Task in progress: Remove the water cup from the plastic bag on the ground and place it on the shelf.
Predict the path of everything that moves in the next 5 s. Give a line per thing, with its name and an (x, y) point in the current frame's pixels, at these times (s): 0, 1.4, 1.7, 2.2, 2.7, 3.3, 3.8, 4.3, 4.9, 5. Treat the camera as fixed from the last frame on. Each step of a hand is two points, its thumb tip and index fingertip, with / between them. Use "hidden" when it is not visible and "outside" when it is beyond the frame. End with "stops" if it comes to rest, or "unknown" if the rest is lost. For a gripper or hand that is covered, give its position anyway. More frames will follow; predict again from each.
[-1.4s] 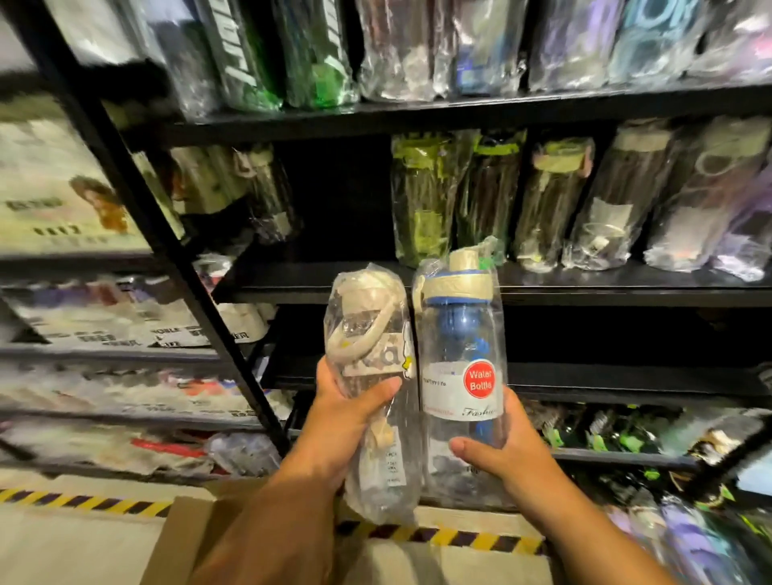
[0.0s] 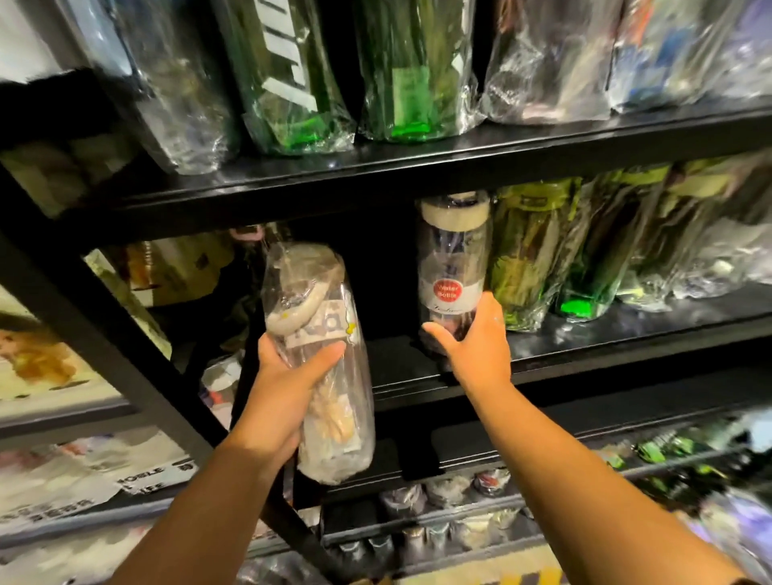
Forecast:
clear bottle with beige lid and loop handle: (321, 362) (375, 274) stops
left hand: (337, 347)/(303, 318) (400, 336)/(355, 331) (400, 333)/(360, 334) (425, 456)/(392, 402) outside/(525, 538) outside outside outside/(760, 539) outside/(766, 534) outside
right hand: (428, 322)/(469, 305) (431, 342)/(484, 302) (431, 334)/(481, 300) (471, 471)/(505, 435) outside outside outside outside outside outside

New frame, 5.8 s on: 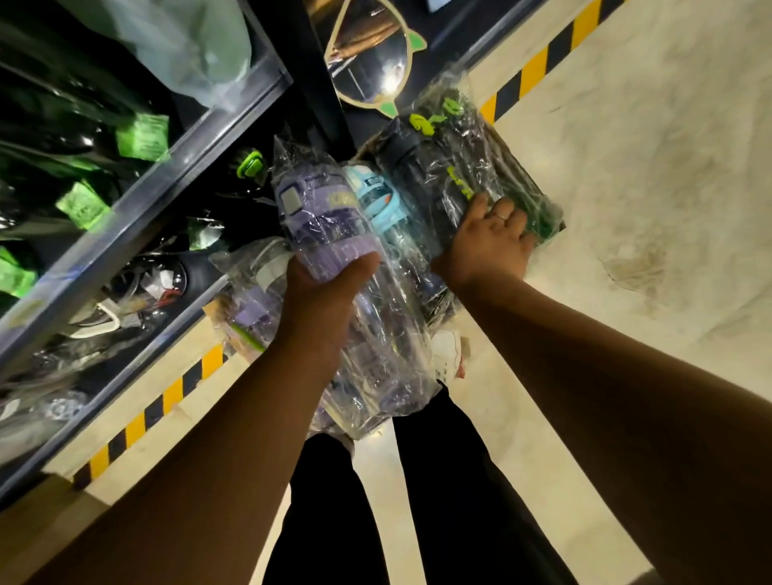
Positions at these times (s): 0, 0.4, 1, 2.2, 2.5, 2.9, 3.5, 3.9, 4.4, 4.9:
clear bottle with lavender lid and band: (356, 289) (354, 284) (132, 505) hidden hidden hidden hidden hidden hidden hidden
smoky gray bottle with dark lid: (437, 199) (450, 197) outside hidden hidden hidden hidden hidden hidden hidden
left hand: (375, 251)/(321, 241) (381, 245)/(331, 226) outside/(150, 338) unknown
right hand: (435, 260)/(487, 195) (430, 262)/(490, 204) outside/(378, 513) unknown

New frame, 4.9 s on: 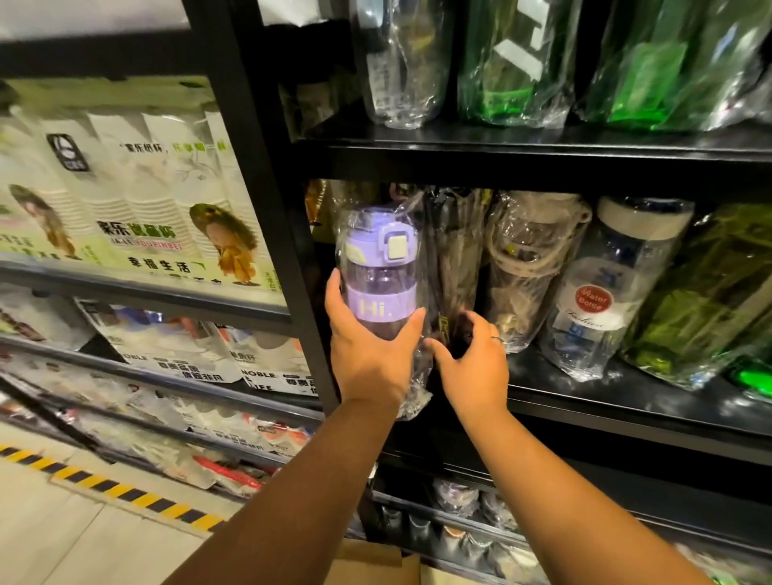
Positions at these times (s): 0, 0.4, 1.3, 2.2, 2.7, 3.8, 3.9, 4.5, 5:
clear bottle with lavender lid and band: (384, 308) (392, 282) (371, 268) (370, 254) hidden hidden hidden hidden hidden
left hand: (421, 309)/(336, 269) (419, 295)/(336, 254) (392, 330)/(342, 296) (428, 446)/(409, 382) outside outside outside outside outside
right hand: (429, 335)/(468, 309) (430, 337)/(469, 310) (431, 339)/(468, 315) (467, 441)/(512, 414) outside outside outside outside outside

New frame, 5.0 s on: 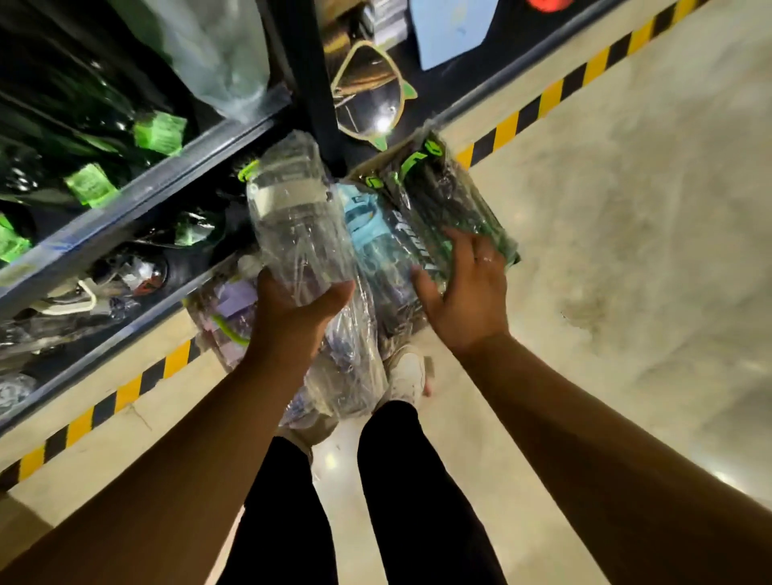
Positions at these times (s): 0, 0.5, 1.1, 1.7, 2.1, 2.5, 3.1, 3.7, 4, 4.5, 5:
clear bottle with white lid: (316, 277) (336, 283) (295, 303) hidden hidden hidden hidden hidden hidden hidden hidden
green bottle with lime-trimmed lid: (452, 207) (443, 201) (452, 246) hidden hidden hidden hidden hidden hidden hidden hidden
left hand: (359, 281)/(296, 254) (372, 277)/(316, 256) (335, 294)/(273, 263) unknown
right hand: (421, 261)/(456, 224) (436, 255)/(473, 187) (438, 325)/(499, 226) unknown

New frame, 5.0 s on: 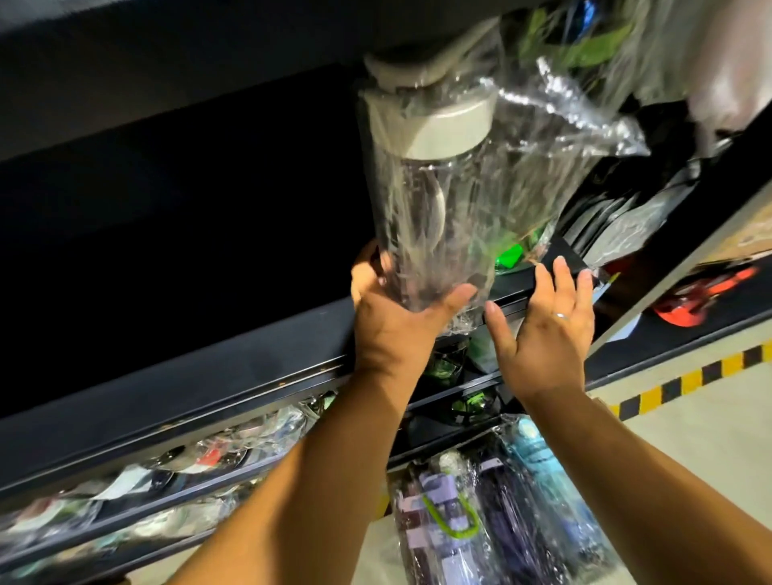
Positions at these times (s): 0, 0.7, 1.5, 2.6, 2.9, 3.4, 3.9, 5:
clear bottle with white lid: (432, 193) (405, 157) hidden hidden hidden (404, 210) stops
lavender bottle with lime green handle: (452, 528) (452, 528) (452, 528) (468, 538) (439, 547) outside (124, 440) (186, 361)
dark purple bottle: (515, 525) (515, 525) (515, 525) (524, 526) (516, 550) outside (308, 353) (347, 230)
left hand: (465, 293)/(413, 267) (433, 240)/(390, 275) outside/(439, 532) (489, 579)/(451, 548) outside/(431, 550) outside (161, 531)/(119, 510) (238, 400)/(210, 363)
right hand: (493, 300)/(550, 267) (493, 301)/(544, 269) outside/(555, 538) outside/(534, 561) outside/(510, 565) outside (268, 512)/(326, 381) (311, 320)/(385, 271)

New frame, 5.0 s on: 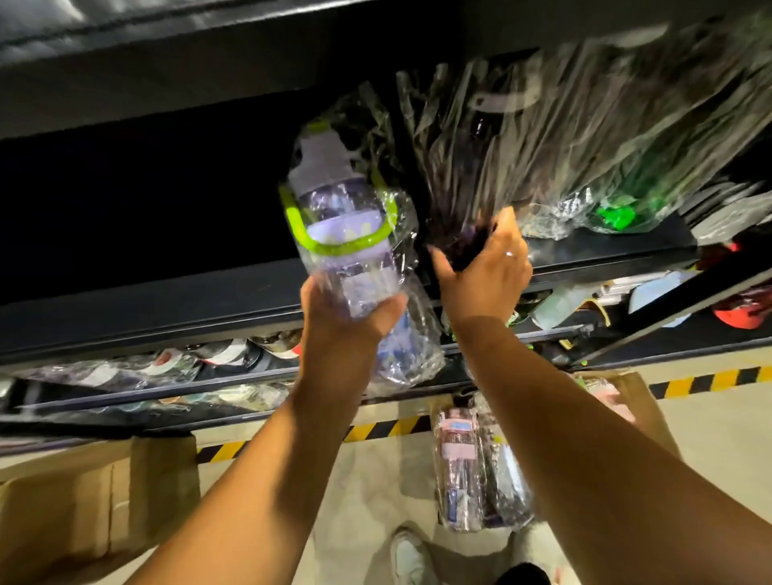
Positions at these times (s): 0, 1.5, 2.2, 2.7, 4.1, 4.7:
lavender bottle with lime green handle: (356, 256) (360, 148) (370, 232) hidden hidden hidden
dark purple bottle: (476, 169) (482, 147) (439, 224) hidden hidden hidden
clear bottle with turquoise lid: (587, 438) (587, 438) (587, 438) (576, 427) (391, 474) (382, 498)
left hand: (402, 293)/(390, 259) (403, 249)/(348, 242) (505, 463)/(475, 401) (544, 490)/(511, 433) (411, 467)/(397, 455) (399, 495)/(380, 475)
right hand: (435, 245)/(509, 213) (439, 252)/(511, 211) (534, 468)/(565, 436) (567, 468)/(609, 436) (450, 478)/(488, 467) (436, 477)/(479, 472)

